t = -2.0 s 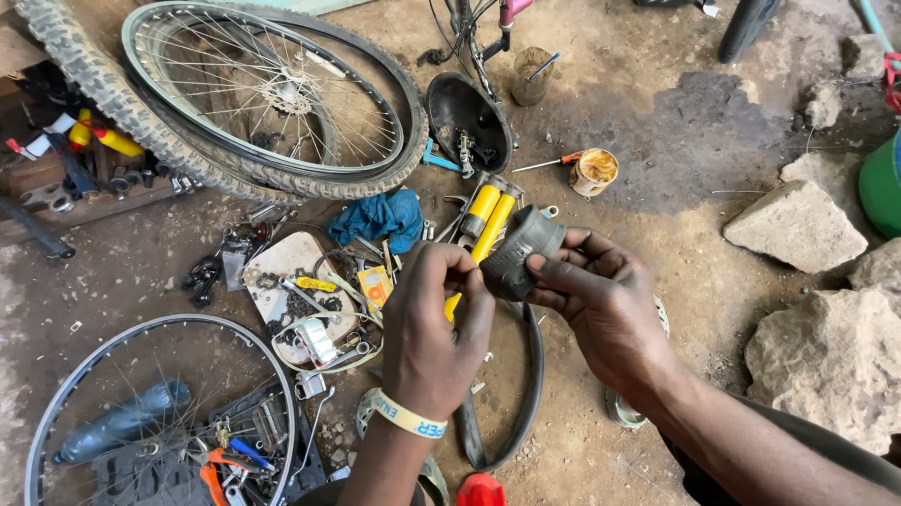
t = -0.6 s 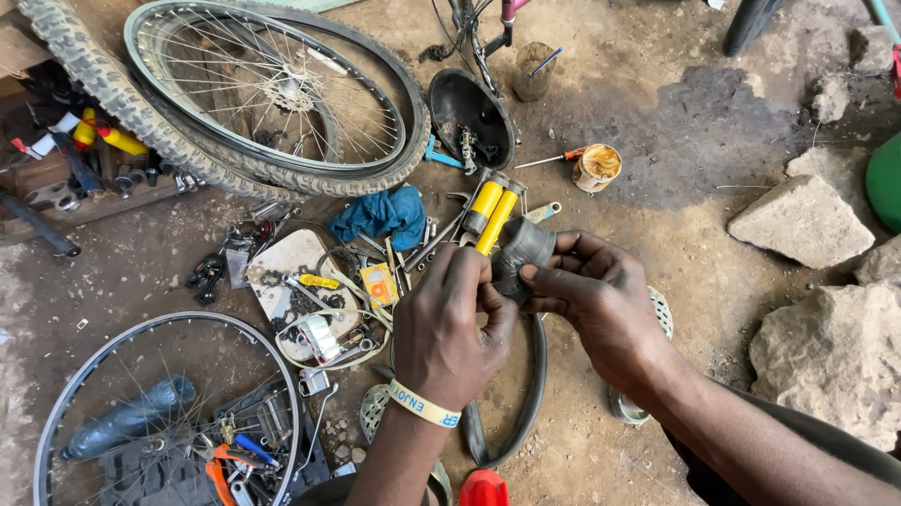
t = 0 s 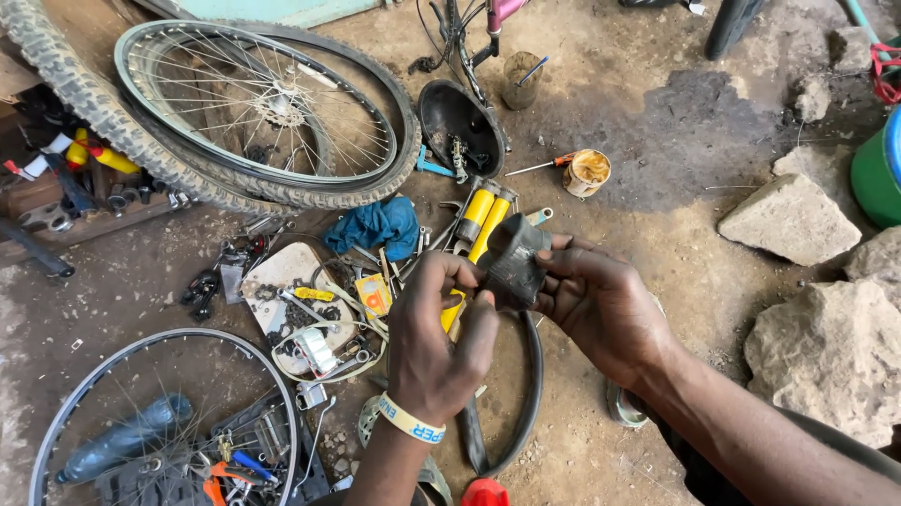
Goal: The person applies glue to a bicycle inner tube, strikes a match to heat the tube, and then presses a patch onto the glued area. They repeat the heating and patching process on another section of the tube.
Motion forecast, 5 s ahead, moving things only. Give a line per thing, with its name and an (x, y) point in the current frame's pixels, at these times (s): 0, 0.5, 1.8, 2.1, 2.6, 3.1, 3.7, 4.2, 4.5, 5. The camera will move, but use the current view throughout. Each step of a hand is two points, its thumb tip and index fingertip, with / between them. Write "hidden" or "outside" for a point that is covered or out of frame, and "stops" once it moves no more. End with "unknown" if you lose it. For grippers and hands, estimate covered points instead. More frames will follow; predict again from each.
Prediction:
black rubber bicycle inner tube: (515, 264) (521, 250) (509, 267) (513, 258) (514, 258) (504, 268) (508, 258) (502, 267) (498, 279) (507, 257)
left hand: (476, 299)/(471, 287) (478, 275)/(496, 263) (396, 273)/(391, 229) (481, 277)/(478, 275) (483, 283)/(486, 289) (444, 288)/(441, 291) (482, 276)/(486, 278) (474, 293)/(473, 297) (435, 283)/(431, 285) (483, 276)/(485, 275)
right hand: (538, 255)/(524, 240) (528, 270)/(531, 236) (543, 270)/(529, 250) (534, 270)/(546, 245) (507, 288)/(527, 262) (522, 285)/(534, 256) (510, 297)/(521, 261) (516, 298)/(515, 276) (535, 278)/(534, 262) (517, 288)/(529, 258)

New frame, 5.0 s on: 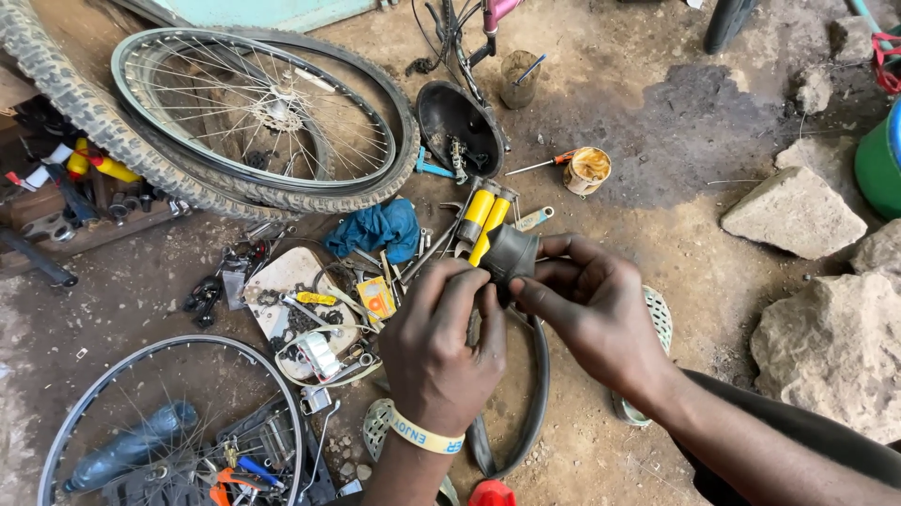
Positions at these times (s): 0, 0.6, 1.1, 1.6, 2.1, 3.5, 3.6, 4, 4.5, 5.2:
black rubber bicycle inner tube: (508, 259) (501, 271) (507, 273) (509, 274) (507, 274) (478, 272) (482, 273) (493, 277) (480, 271) (485, 268)
left hand: (485, 279)/(487, 278) (465, 295)/(463, 299) (488, 282)/(479, 320) (535, 324)/(524, 299) (533, 321)/(518, 307) (495, 289)/(502, 287) (499, 287)/(504, 290) (508, 289)/(509, 301) (497, 284)/(503, 287) (501, 286)/(503, 298)
right hand: (519, 290)/(531, 260) (521, 294)/(528, 263) (533, 261)/(533, 243) (542, 253)/(541, 229) (542, 255)/(525, 227) (524, 289)/(534, 290) (524, 287)/(527, 287) (526, 289)/(533, 293) (563, 273)/(561, 275) (524, 285)/(523, 287)

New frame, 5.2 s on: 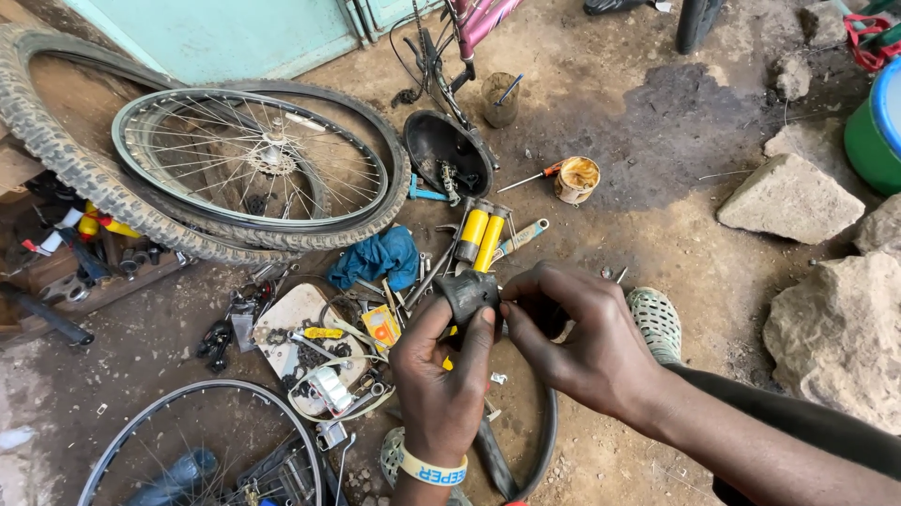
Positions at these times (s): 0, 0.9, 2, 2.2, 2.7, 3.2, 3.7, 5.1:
black rubber bicycle inner tube: (469, 295) (477, 305) (485, 317) (476, 318) (488, 319) (477, 318) stops
left hand: (485, 311)/(489, 323) (490, 323)/(491, 329) (490, 330)/(492, 321) (481, 331)/(478, 328) (482, 342)/(489, 341) (483, 331)/(483, 327) (484, 336)/(486, 333) (461, 305)/(473, 323)
right hand: (508, 308)/(507, 310) (523, 289)/(525, 294) (528, 320)/(528, 315) (513, 312)/(513, 311) (508, 333)/(516, 331) (532, 307)/(530, 309) (499, 325)/(492, 321) (520, 287)/(508, 276)

